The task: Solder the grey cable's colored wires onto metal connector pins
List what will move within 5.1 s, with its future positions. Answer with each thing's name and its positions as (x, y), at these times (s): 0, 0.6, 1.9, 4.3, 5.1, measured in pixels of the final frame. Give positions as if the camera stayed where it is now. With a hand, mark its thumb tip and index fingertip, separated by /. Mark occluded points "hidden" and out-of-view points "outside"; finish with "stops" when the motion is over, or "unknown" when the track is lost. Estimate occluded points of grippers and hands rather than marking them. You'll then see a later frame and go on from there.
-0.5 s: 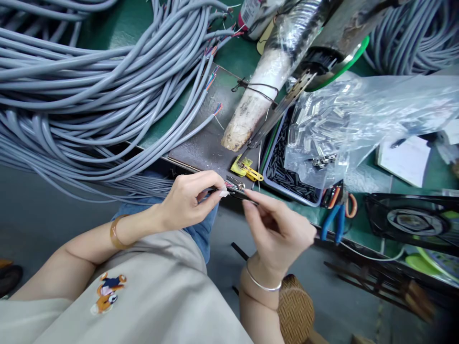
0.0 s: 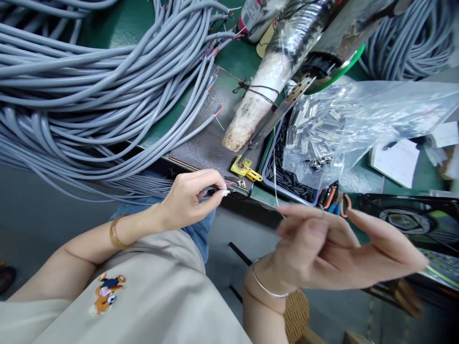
grey cable with colored wires: (209, 191) (207, 178) (211, 166) hidden hidden
grey cable with colored wires: (194, 114) (194, 114) (194, 114) (187, 107) (212, 185)
metal pin connector: (240, 184) (233, 169) (241, 161) hidden hidden
thin solder wire: (275, 177) (259, 158) hidden hidden (255, 163)
left hand: (223, 190)/(223, 196) (227, 179)/(220, 179) (230, 166)/(227, 170) (196, 108)/(196, 99) (234, 192)/(223, 188)
right hand: (297, 213)/(329, 199) (238, 183)/(238, 191) (239, 169)/(243, 175) unknown

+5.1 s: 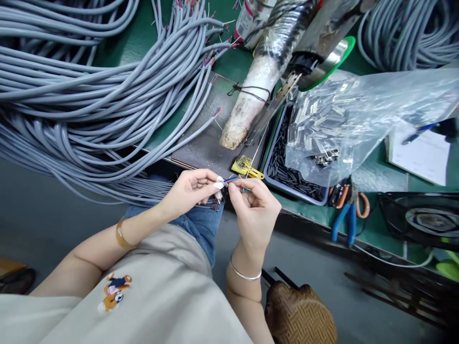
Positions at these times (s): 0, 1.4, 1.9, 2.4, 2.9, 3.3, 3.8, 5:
thin solder wire: (252, 161) (250, 161) (249, 161) (248, 162) (262, 168) (253, 161) (252, 161) (246, 162)
left hand: (231, 188)/(223, 186) (234, 191)/(225, 188) (232, 191)/(225, 187) (232, 194)/(226, 190) (235, 190)/(225, 189) (238, 192)/(225, 190) (236, 196)/(224, 187) (227, 193)/(228, 195)
right hand: (231, 184)/(228, 186) (237, 186)/(237, 189) (236, 186)/(236, 191) (234, 188)/(236, 191) (240, 194)/(236, 196) (235, 187)/(232, 189) stops

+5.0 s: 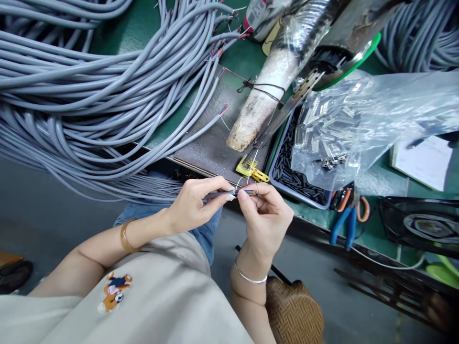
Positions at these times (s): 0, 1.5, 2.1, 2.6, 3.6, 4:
thin solder wire: (252, 164) (258, 168) (253, 166) (257, 167) (277, 178) (261, 181)
left hand: (232, 196)/(233, 198) (232, 201)/(230, 200) (241, 195)/(233, 189) (240, 196)/(235, 196) (238, 197)/(222, 200) (242, 202)/(224, 201)
right hand: (238, 190)/(238, 193) (238, 196)/(237, 196) (240, 192)/(238, 196) (242, 193)/(239, 197) (317, 203)/(286, 218) (239, 203)/(234, 199)

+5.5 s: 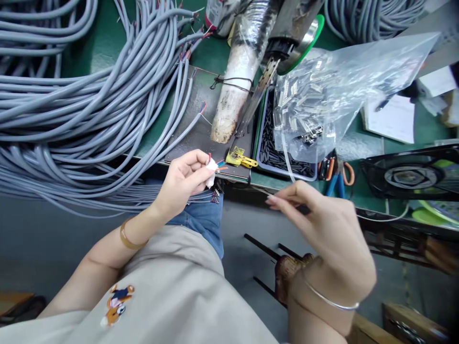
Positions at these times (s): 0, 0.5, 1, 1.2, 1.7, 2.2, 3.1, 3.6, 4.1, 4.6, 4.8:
grey cable with colored wires: (204, 171) (204, 179) (170, 192) (171, 195) (199, 175) (212, 177) (215, 183) (213, 192) (211, 181) (211, 179) (211, 185)
metal pin connector: hidden hidden (296, 139) (294, 143) (331, 145) (256, 174) (238, 168) (240, 169) (267, 172) (241, 174) (249, 174)
thin solder wire: (287, 161) hidden hidden hidden hidden (267, 138) (251, 144) (251, 146) (265, 141) (256, 144) (261, 140)
left hand: (221, 168)/(210, 174) (229, 179)/(212, 182) (173, 193)/(173, 191) (175, 196)/(170, 198) (217, 170)/(206, 174) (234, 172)/(219, 178) (239, 184)/(227, 186) (234, 191)/(234, 192) (231, 180)/(225, 184) (242, 182)/(222, 182) (232, 185)/(217, 185)
right hand: (272, 196)/(279, 202) (308, 116)/(307, 122) (292, 146)/(298, 146) (288, 142)/(293, 142) (323, 157)/(329, 160) (260, 188)/(267, 185) (236, 188)/(236, 187) (235, 189)/(237, 189) (259, 185)/(261, 182) (237, 186)/(237, 186) (253, 184)/(256, 184)

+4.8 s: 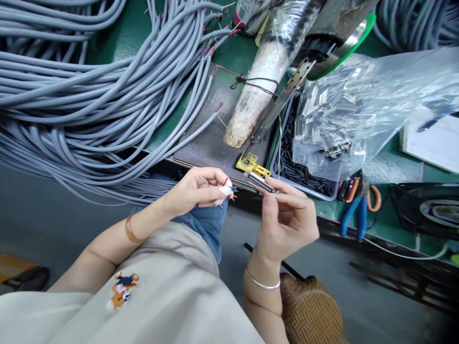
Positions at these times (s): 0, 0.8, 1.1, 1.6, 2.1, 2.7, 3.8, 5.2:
grey cable with colored wires: (217, 189) (214, 183) (221, 172) (224, 164) (225, 162) stops
metal pin connector: (260, 183) (250, 181) (246, 171) (248, 166) stops
thin solder wire: (280, 148) (276, 149) (273, 147) (272, 144) (272, 145) (273, 144) (272, 143) (267, 143)
left hand: (240, 193)/(224, 190) (241, 186)/(224, 187) (242, 174)/(230, 179) (243, 168)/(232, 170) (246, 165)/(234, 169) (249, 162)/(235, 166) (257, 165)/(234, 169) (249, 164)/(234, 168)
right hand: (264, 194)/(266, 196) (254, 193)/(257, 194) (251, 181)/(253, 188) (252, 176)/(254, 182) (252, 176)/(255, 182) (249, 173)/(254, 179) (250, 172)/(254, 177) (246, 169)/(250, 175)

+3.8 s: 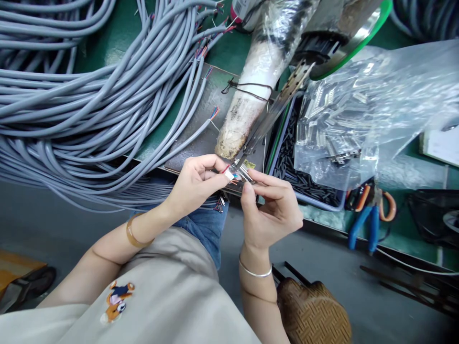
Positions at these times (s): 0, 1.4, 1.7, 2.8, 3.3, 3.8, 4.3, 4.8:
grey cable with colored wires: (216, 172) (215, 170) (215, 170) (212, 182) (211, 175) (211, 171) (210, 171) (212, 175)
metal pin connector: (243, 174) (240, 174) (241, 173) (232, 180) (234, 174) stops
thin solder wire: (265, 153) (261, 153) (260, 152) (259, 160) (261, 156) stops
left hand: (248, 179)/(224, 181) (239, 177)/(224, 181) (240, 176)/(223, 180) (230, 187)/(218, 190) (230, 181)/(218, 183) (229, 175)/(221, 179) (231, 175)/(218, 179) (234, 180)/(223, 182)
right hand: (243, 184)/(246, 189) (238, 180)/(242, 188) (238, 182)/(241, 189) (237, 195)/(239, 199) (238, 191)/(242, 198) (237, 187)/(241, 193) (236, 187)/(239, 197) (239, 185)/(241, 190)

